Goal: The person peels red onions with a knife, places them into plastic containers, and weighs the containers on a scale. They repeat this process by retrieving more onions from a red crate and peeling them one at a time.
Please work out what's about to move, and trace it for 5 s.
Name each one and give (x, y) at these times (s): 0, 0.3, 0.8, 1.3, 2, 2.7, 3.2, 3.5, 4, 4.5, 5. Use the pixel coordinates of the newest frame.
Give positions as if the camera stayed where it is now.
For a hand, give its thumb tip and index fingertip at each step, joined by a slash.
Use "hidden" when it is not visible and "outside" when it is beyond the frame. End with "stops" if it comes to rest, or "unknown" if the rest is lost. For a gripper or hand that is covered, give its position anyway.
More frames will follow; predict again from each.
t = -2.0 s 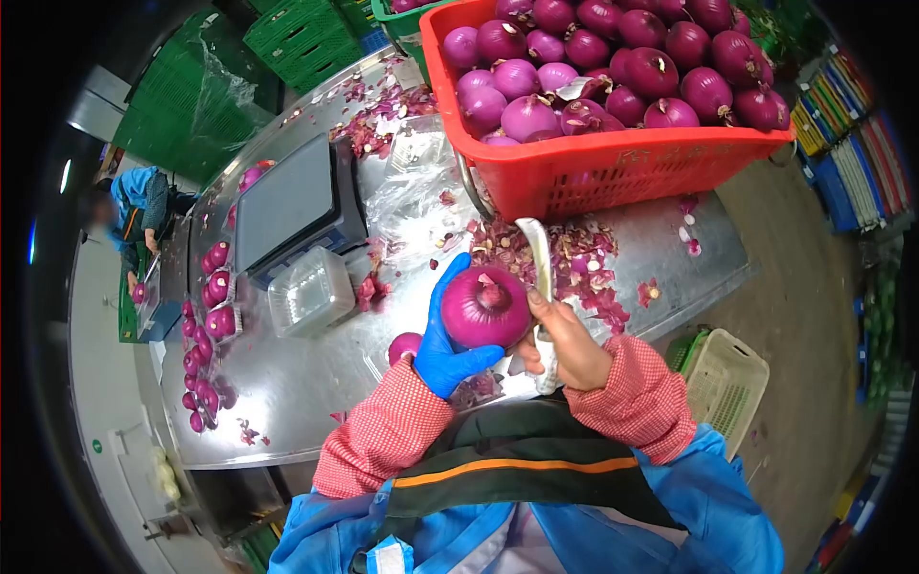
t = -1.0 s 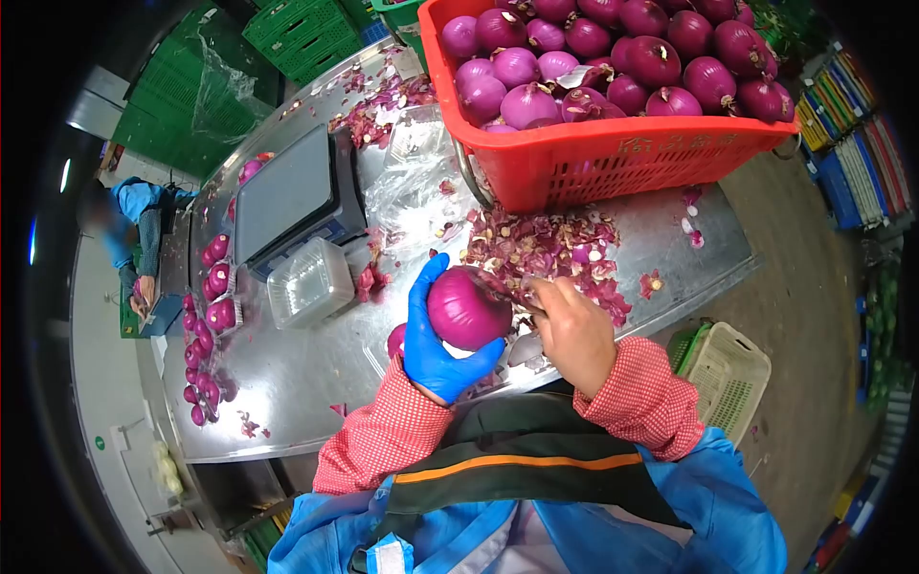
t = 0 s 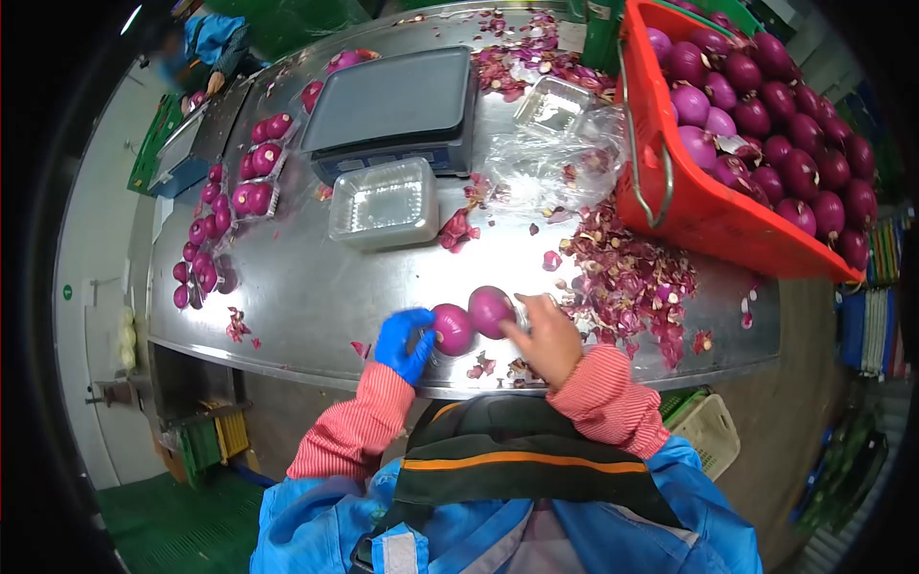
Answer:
curved knife with white handle: (523, 313) (519, 291) (442, 224) (451, 256) (466, 308) (597, 347) (767, 312) (726, 307) (711, 329) (669, 337) (675, 329)
large red onion: (491, 311) (491, 313) (290, 250) (259, 232) (287, 234) stops
trimmed magenta onion: (451, 329) (449, 328) (284, 286) (269, 261) (277, 262) (296, 265) stops
red onion: hidden hidden hidden hidden hidden hidden (822, 234) (757, 297) (695, 298) (651, 306) (629, 325)
clear plastic tray: (468, 323) (456, 322) (284, 268) (266, 245) hidden hidden hidden (300, 251) stops
clear plastic tray: (383, 202) (383, 202) (383, 202) (378, 195) (466, 237) (631, 345) stops
left hand: (431, 336)/(428, 313) (420, 303)/(417, 296) (266, 285)/(264, 287) (262, 263)/(245, 265) (351, 106)/(353, 67) (748, 222)/(732, 176) (810, 193)/(792, 179) (738, 299)/(728, 245) (685, 278)/(660, 245) (645, 338)/(632, 256) (623, 361)/(609, 279)
right hand: (506, 325)/(523, 295) (516, 306)/(520, 287) (404, 236)/(399, 221) (412, 230)/(408, 229) (495, 302)/(498, 294) (610, 355)/(617, 338) (758, 320)/(754, 308) (736, 313)/(750, 289) (694, 327)/(709, 289) (680, 340)/(693, 316) (665, 338)/(681, 308)

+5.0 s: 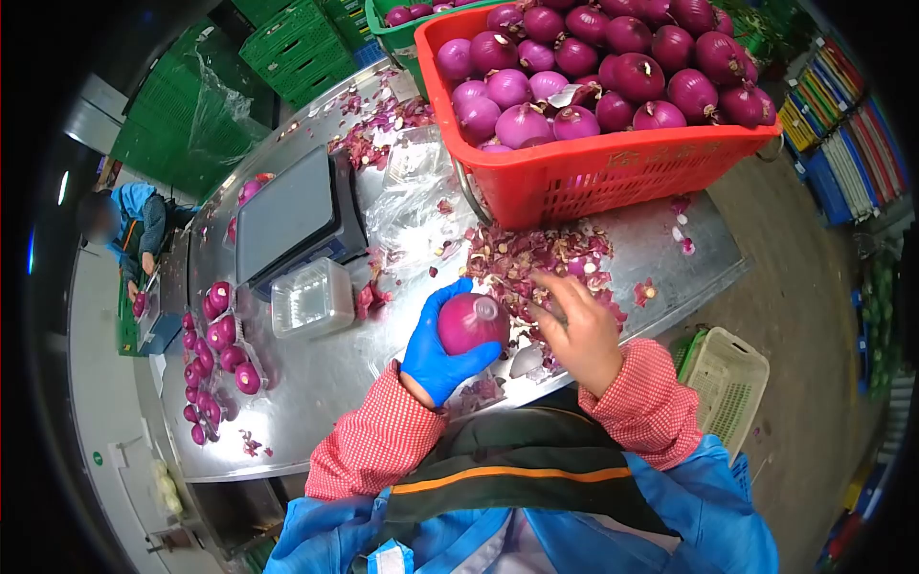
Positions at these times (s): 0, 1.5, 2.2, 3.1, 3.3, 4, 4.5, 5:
curved knife with white handle: (543, 304) (603, 308) (554, 270) (575, 297) (551, 312) (535, 323) (558, 306) (535, 315)
red onion: (472, 324) (399, 366) stops
dark red onion: hidden (546, 117) (509, 282) (496, 320) (498, 308) (494, 309) (496, 315) (488, 322)
left hand: (496, 356)/(461, 291) (544, 143)/(565, 95) (514, 287)/(497, 238) (511, 340)/(503, 288) (519, 328)/(499, 276) (518, 328)/(495, 281) (519, 338)/(481, 283) (507, 353)/(480, 290)
right hand: (535, 317)/(539, 282) (592, 306)/(591, 297) (535, 285)/(530, 263) (588, 300)/(582, 279) (554, 318)/(553, 286) (554, 318)/(549, 291) (545, 312)/(549, 274) (509, 329)/(511, 293)

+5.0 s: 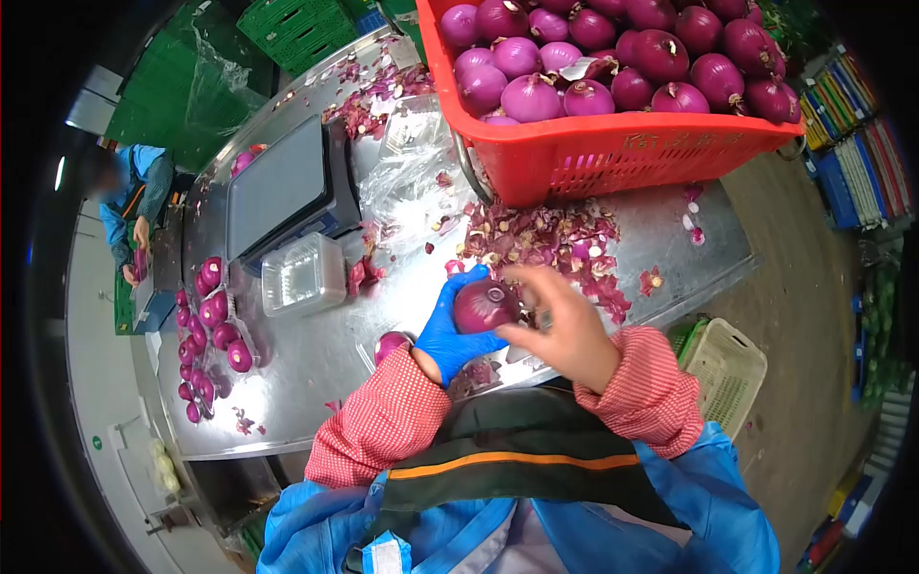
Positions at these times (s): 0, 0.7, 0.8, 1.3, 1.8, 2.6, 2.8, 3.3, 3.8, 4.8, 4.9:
curved knife with white handle: (537, 307) (519, 283) (489, 313) (494, 303) (408, 317) (294, 308) (300, 318) (341, 270) (505, 333) (652, 224) (626, 196)
dark red onion: (485, 309) (439, 323) (442, 323) (428, 337) (337, 357) (265, 346) stops
pale purple onion: (530, 99) (530, 99) (530, 99) (530, 99) (530, 99) (530, 99) (530, 99) (530, 99) (534, 102) (547, 112) (530, 159)
clear plastic tray: (382, 357) (382, 357) (382, 357) (382, 357) (317, 368) (272, 360) stops
clear plastic tray: (303, 276) (303, 276) (303, 276) (303, 276) (303, 276) (270, 275) (268, 280) (306, 233) (444, 354) stops
left hand: (505, 344)/(478, 274) (463, 350)/(423, 291) (465, 353)/(423, 292) (426, 359)/(409, 317) (327, 380)/(310, 351) (306, 375)/(276, 353) (303, 363)/(277, 342) (307, 342)/(305, 329) (532, 102)/(571, 76) (541, 54)/(568, 67) (536, 134)/(552, 107)
right hand: (507, 321)/(512, 282) (492, 314)/(502, 297) (466, 332)/(479, 312) (486, 325)/(491, 300) (402, 325)/(408, 310) (306, 295)/(304, 295) (315, 300)/(312, 297) (359, 279)/(368, 276) (525, 335)/(529, 313) (644, 237)/(635, 219) (635, 232)/(638, 195)

